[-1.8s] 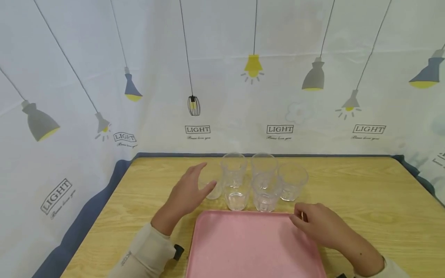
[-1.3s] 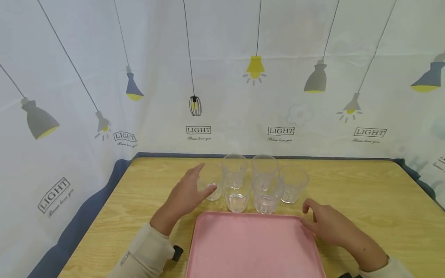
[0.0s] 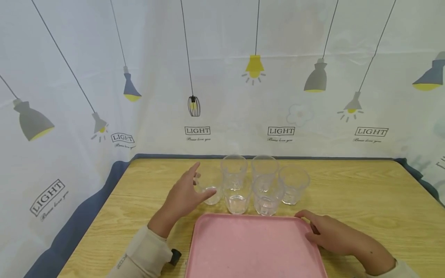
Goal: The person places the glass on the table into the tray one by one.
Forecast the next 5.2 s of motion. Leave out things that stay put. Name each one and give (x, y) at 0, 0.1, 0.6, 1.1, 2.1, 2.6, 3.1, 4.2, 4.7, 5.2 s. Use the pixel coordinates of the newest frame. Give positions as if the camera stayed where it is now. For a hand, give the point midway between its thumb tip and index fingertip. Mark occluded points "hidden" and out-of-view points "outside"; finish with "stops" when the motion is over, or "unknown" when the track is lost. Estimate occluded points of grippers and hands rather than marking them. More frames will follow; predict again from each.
clear faceted glass: (209, 187) (209, 188) (209, 189) (209, 192) (210, 203) (212, 210) (215, 215) (213, 219) stops
left hand: (209, 173) (209, 173) (210, 175) (211, 181) (211, 193) (214, 200) (217, 204) (216, 210) (224, 186) (233, 182)

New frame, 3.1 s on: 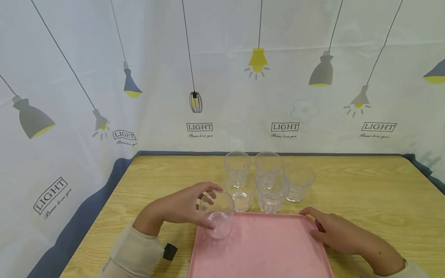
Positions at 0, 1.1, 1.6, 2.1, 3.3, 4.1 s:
left hand: (220, 202) (218, 208) (227, 184) (236, 180) (240, 182) (240, 183)

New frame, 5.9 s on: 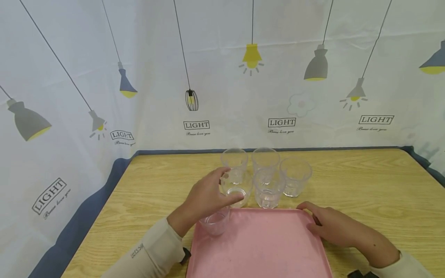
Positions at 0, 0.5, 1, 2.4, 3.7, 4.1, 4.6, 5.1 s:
clear faceted glass: (236, 188) (234, 185) (235, 179) (239, 200) (213, 236) (208, 242) (207, 249) (208, 253)
left hand: (237, 180) (235, 178) (235, 174) (237, 195) (210, 229) (206, 233) (206, 240) (208, 244)

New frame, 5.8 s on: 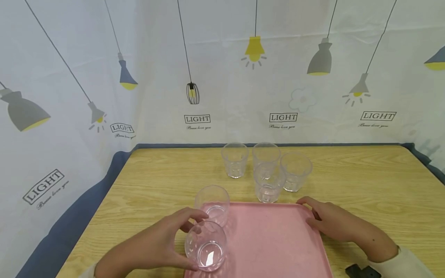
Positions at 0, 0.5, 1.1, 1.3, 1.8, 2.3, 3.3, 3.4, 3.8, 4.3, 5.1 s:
left hand: (205, 236) (188, 213) (196, 192) (198, 194) (206, 201) (209, 201) stops

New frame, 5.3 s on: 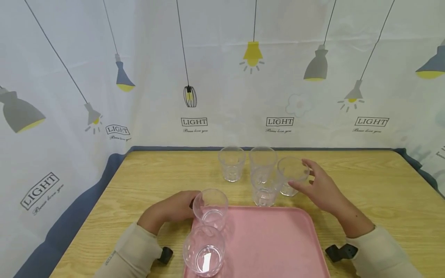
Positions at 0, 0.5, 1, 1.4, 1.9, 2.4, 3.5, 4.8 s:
clear faceted glass: (292, 177) (294, 178) (295, 179) (297, 181) (300, 180) (304, 179) (280, 205) (250, 210)
right hand: (292, 168) (293, 168) (292, 168) (293, 171) (295, 168) (297, 168) (273, 195) (244, 203)

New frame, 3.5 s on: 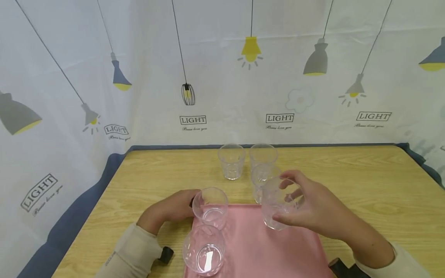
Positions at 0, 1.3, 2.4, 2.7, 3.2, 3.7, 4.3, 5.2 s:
clear faceted glass: (280, 203) (250, 208) (248, 212) stops
right hand: (273, 193) (244, 202) (242, 203) (242, 203) (243, 203) (248, 195) (266, 176) (267, 173)

